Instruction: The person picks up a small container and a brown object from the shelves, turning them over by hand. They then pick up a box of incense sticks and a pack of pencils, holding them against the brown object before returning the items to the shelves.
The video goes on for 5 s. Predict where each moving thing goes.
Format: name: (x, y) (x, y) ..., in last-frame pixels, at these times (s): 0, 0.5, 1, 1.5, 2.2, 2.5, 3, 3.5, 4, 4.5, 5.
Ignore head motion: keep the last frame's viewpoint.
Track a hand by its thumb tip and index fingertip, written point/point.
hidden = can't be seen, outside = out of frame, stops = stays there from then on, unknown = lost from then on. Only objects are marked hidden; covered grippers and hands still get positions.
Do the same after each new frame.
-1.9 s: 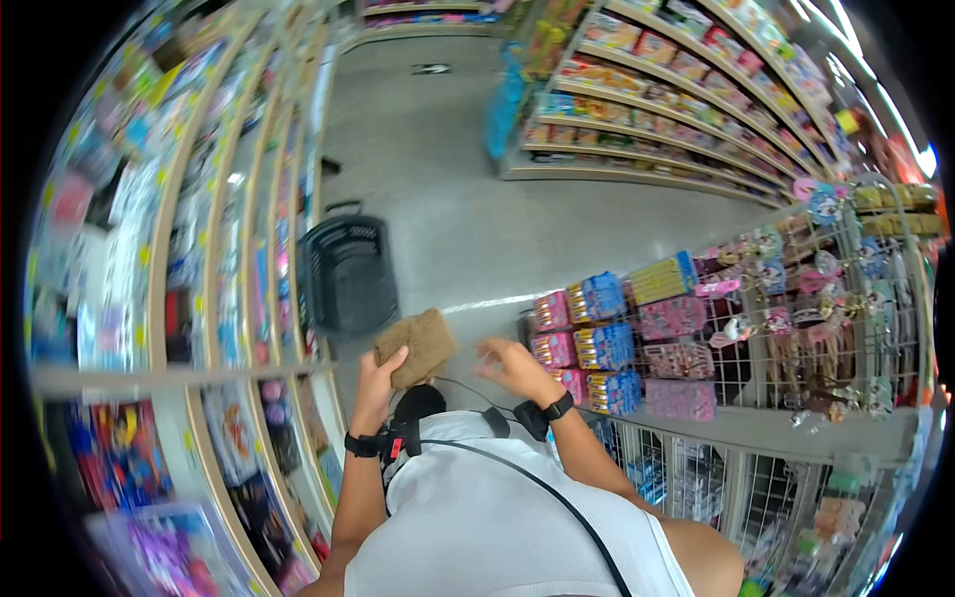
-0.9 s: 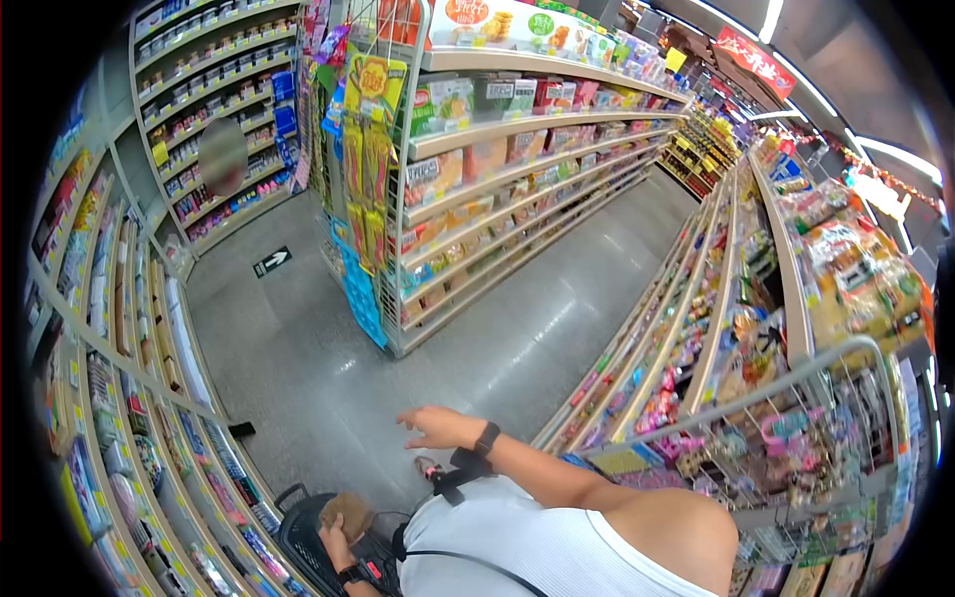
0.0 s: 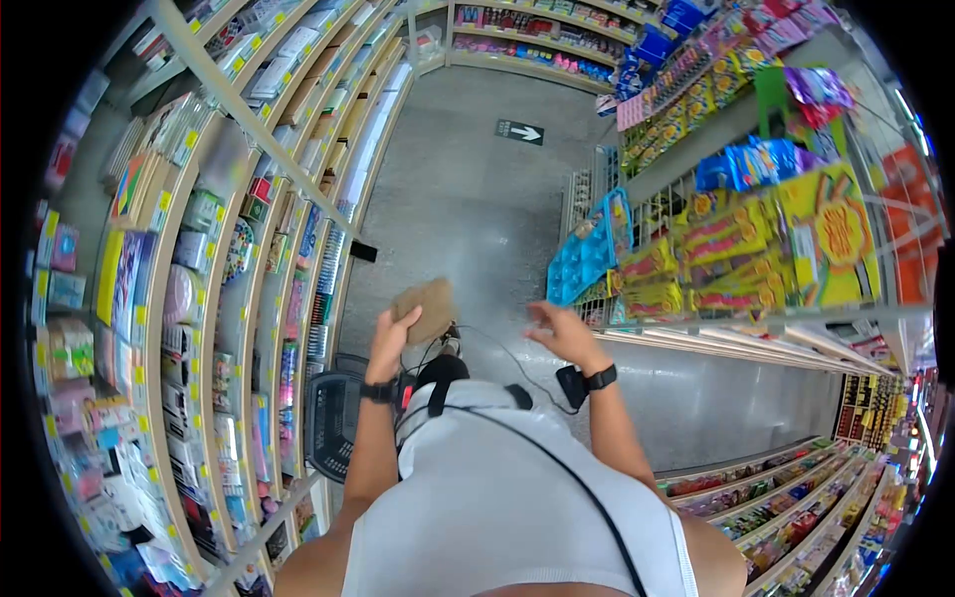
brown folded cloth: (424, 310) (446, 121) (513, 22) (551, 9) (590, 40) (574, 54) (540, 117) (469, 271) (374, 566) (401, 571) (341, 582)
left hand: (418, 305)/(418, 298) (443, 113)/(442, 116) (509, 15)/(506, 20) (550, 4)/(549, 10) (589, 34)/(594, 46) (576, 49)/(580, 60) (541, 112)/(546, 127) (472, 275)/(468, 289) (379, 570)/(371, 574) (400, 577)/(396, 576) (340, 584)/(341, 583)
right hand: (526, 331)/(531, 304) (533, 163)/(542, 152) (570, 42)/(577, 36) (583, 51)/(591, 56) (595, 58)/(614, 70) (559, 76)/(571, 97) (499, 139)/(510, 171) (441, 249)/(431, 285) (334, 570)/(333, 564) unknown

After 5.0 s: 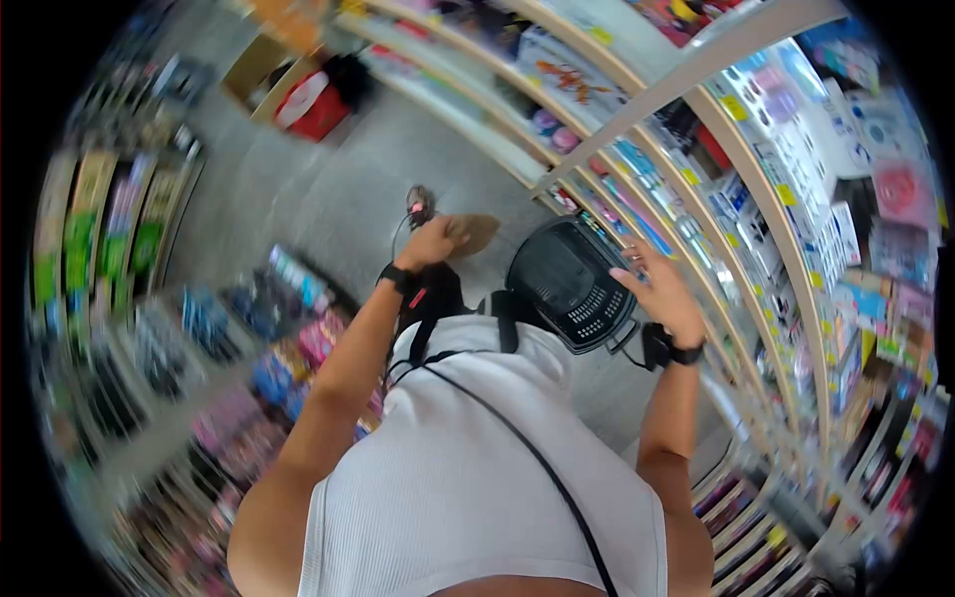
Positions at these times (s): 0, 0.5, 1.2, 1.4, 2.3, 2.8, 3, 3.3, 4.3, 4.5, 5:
brown folded cloth: (470, 234) (486, 198) (499, 230) (501, 224) (511, 234) (503, 210) (502, 206) (503, 207) (485, 162) stops
small orange jar: hidden hidden hidden (592, 170) (505, 242) (491, 223) (488, 218) (482, 218) (473, 179) (477, 165) (469, 158)
pink jar lid: hidden hidden hidden (597, 168) (514, 249) (494, 226) (488, 219) (479, 222) (467, 175) (472, 158) (579, 190)
left hand: (468, 234)/(463, 227) (481, 199)/(488, 194) (496, 225)/(509, 222) (497, 220)/(510, 216) (495, 242)/(518, 233) (506, 212)/(512, 220) (505, 208)/(510, 219) (501, 209)/(506, 219) (486, 162)/(496, 170) (474, 145)/(486, 155) (468, 141)/(478, 148)
right hand: (615, 272)/(628, 238) (590, 179)/(610, 172) (603, 160)/(612, 159) (592, 163)/(609, 167) (520, 243)/(519, 244) (495, 219)/(506, 221) (489, 215)/(499, 215) (477, 224)/(489, 212) (480, 191)/(470, 177) (484, 170)/(477, 155) (575, 180)/(600, 193)

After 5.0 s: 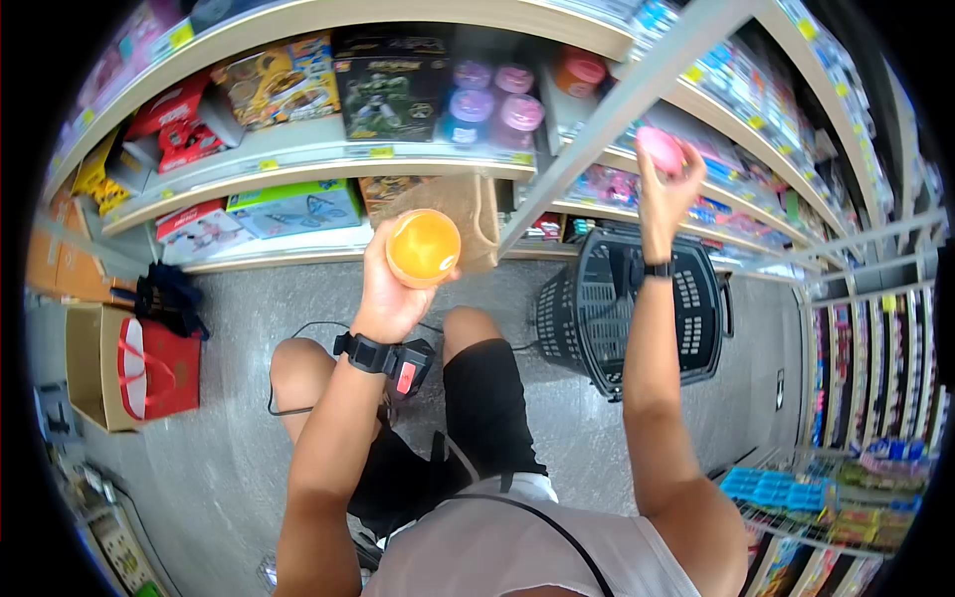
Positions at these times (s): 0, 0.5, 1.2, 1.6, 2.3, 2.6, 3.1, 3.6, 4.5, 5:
brown folded cloth: (455, 216) (493, 234) (547, 269) (569, 283) (538, 315) (543, 322) (551, 332) (560, 343) (557, 280) (539, 234)
small orange jar: (422, 248) (455, 262) (505, 273) (537, 295) (499, 315) (504, 320) (513, 330) (521, 339) (532, 298) (511, 261)
pink jar lid: (661, 151) (669, 116) stops
left hand: (391, 214)/(424, 210) (430, 223)/(458, 226) (496, 247)/(518, 253) (524, 254)/(545, 263) (514, 299)/(517, 302) unknown
right hand: (635, 143)/(682, 136) (656, 111)/(693, 112) (723, 468)/(758, 453) (588, 375)/(612, 327) (539, 423)/(600, 381) (533, 414)/(582, 373) (526, 401)/(580, 368) (539, 394)/(588, 368) (592, 299)/(626, 264) (650, 104)/(683, 112)

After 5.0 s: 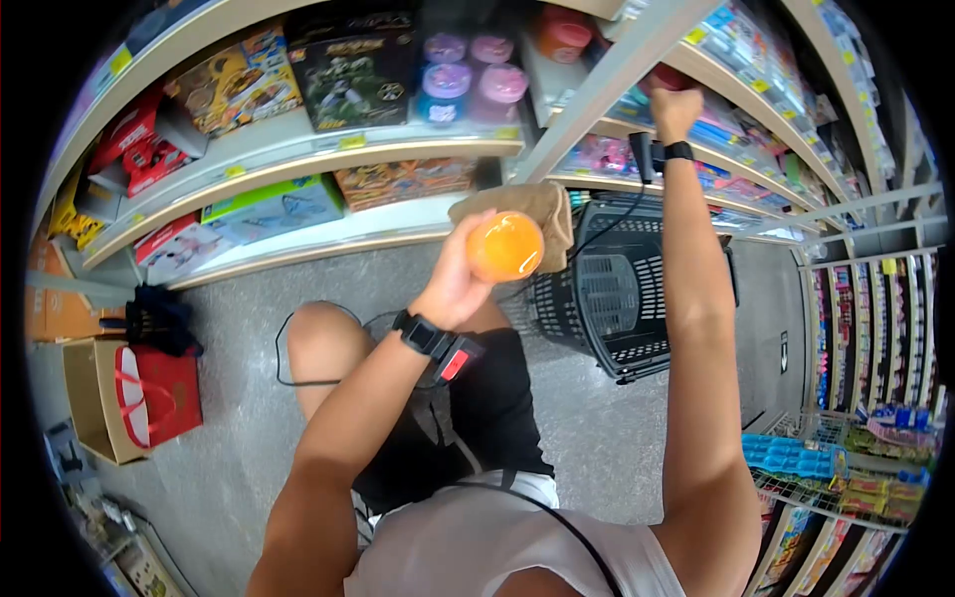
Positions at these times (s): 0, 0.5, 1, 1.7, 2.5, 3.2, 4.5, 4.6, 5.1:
brown folded cloth: (533, 216) (469, 192) (420, 212) (446, 247) (513, 188) (509, 205) (519, 224) (504, 223) (486, 227)
small orange jar: (504, 248) (500, 224) (447, 271) (551, 178) (642, 109) (532, 233) (558, 241) (544, 238) (529, 243)
pink jar lid: (670, 79) (542, 233) (468, 287) (495, 273) (671, 114) (563, 246) (582, 219) (571, 218) (557, 244)
left hand: (474, 207)/(501, 212) (469, 191)/(488, 187) (425, 223)/(410, 222) (474, 280)/(430, 237) (512, 195)/(494, 167) (505, 194)/(525, 195) (558, 220)/(562, 192) (540, 220)/(544, 193) (530, 233)/(524, 191)
right hand: (644, 67)/(680, 75) (523, 254)/(539, 188) (478, 283)/(434, 266) (483, 268)/(469, 262) (643, 106)/(670, 98) (529, 257)/(564, 208) outside outside (564, 273)/(572, 236)

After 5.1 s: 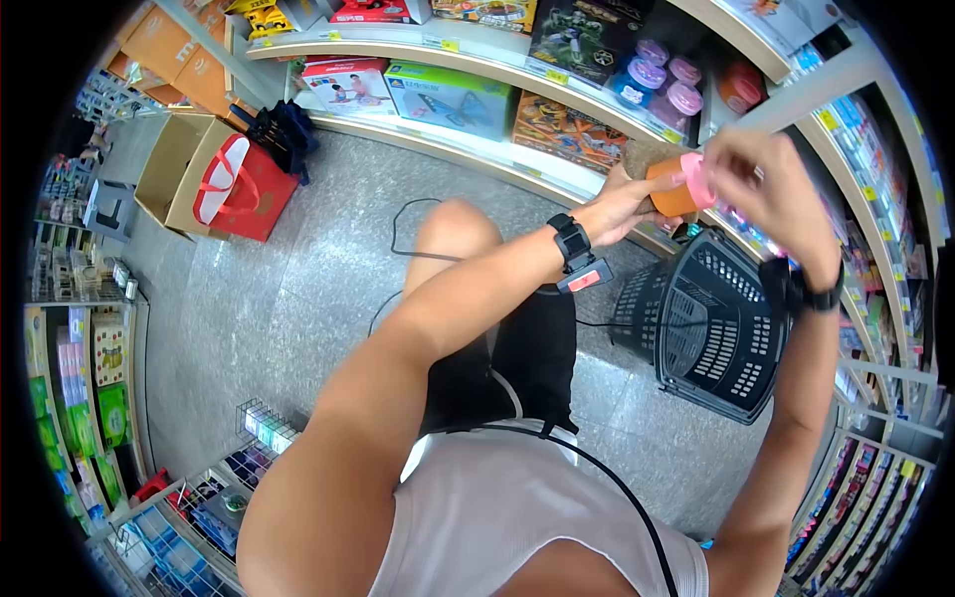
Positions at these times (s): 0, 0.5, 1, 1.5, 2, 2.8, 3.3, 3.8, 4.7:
brown folded cloth: (648, 161) (617, 133) (671, 235) (652, 244) (651, 267) (649, 249) (643, 247) (649, 246) (658, 254)
small orange jar: (671, 188) (648, 145) (658, 216) (662, 278) (648, 297) (653, 288) (646, 284) (647, 283) (654, 292)
pink jar lid: (698, 179) (666, 126) (693, 258) (688, 277) (667, 295) (669, 271) (662, 268) (665, 266) (673, 277)
left hand: (680, 172)/(680, 157) (639, 117)/(650, 120) (678, 258)/(683, 221) (668, 267)/(672, 252) (652, 315)/(668, 270) (670, 278)/(670, 262) (662, 276)/(663, 255) (663, 276)/(663, 258) (672, 293)/(674, 271)
right hand: (704, 176)/(715, 161) (654, 90)/(669, 78) (690, 250)/(683, 242) (634, 276)/(695, 267) (635, 304)/(683, 273) (633, 291)/(688, 276) (627, 287)/(678, 264) (628, 289)/(686, 273) (634, 291)/(694, 277)

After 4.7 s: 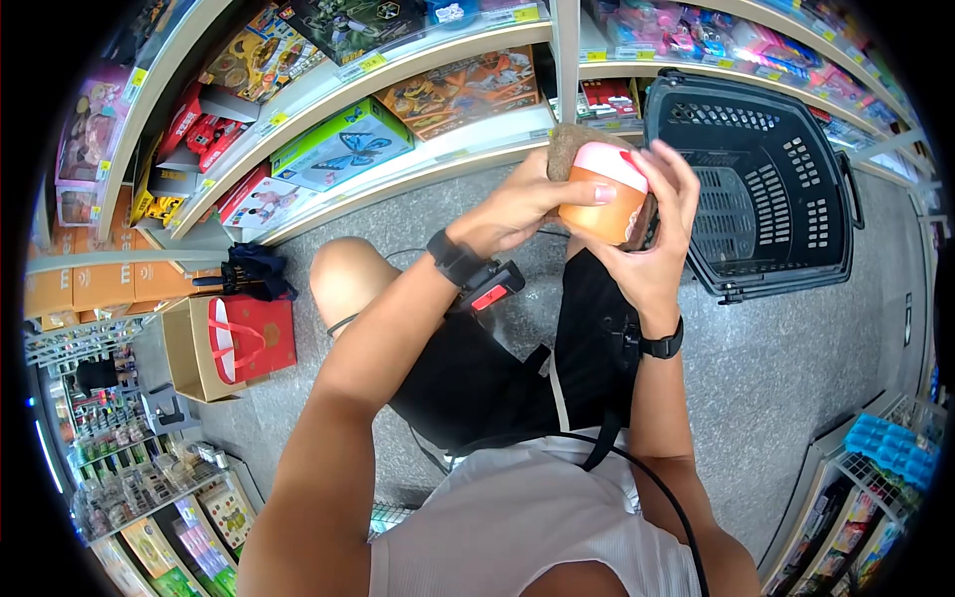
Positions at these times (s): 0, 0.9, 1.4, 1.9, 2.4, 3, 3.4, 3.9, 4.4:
small orange jar: (601, 203) (585, 207) (595, 214) (606, 210) (604, 210) (600, 218) (598, 212) (600, 212) (603, 223)
pink jar lid: (613, 166) (592, 167) (604, 175) (616, 173) (612, 171) (603, 185) (609, 174) (605, 176) (605, 186)
left hand: (618, 190)/(616, 156) (590, 182)/(592, 151) (604, 191)/(607, 156) (621, 194)/(625, 152) (616, 189)/(620, 145) (622, 208)/(610, 150) (621, 205)/(620, 148) (624, 202)/(619, 140) (629, 209)/(616, 147)
right hand: (580, 218)/(638, 145) (565, 230)/(614, 147) (570, 231)/(621, 151) (588, 235)/(633, 152) (577, 230)/(632, 148) (586, 231)/(608, 162) (586, 230)/(622, 161) (597, 223)/(633, 157) (590, 228)/(618, 162)

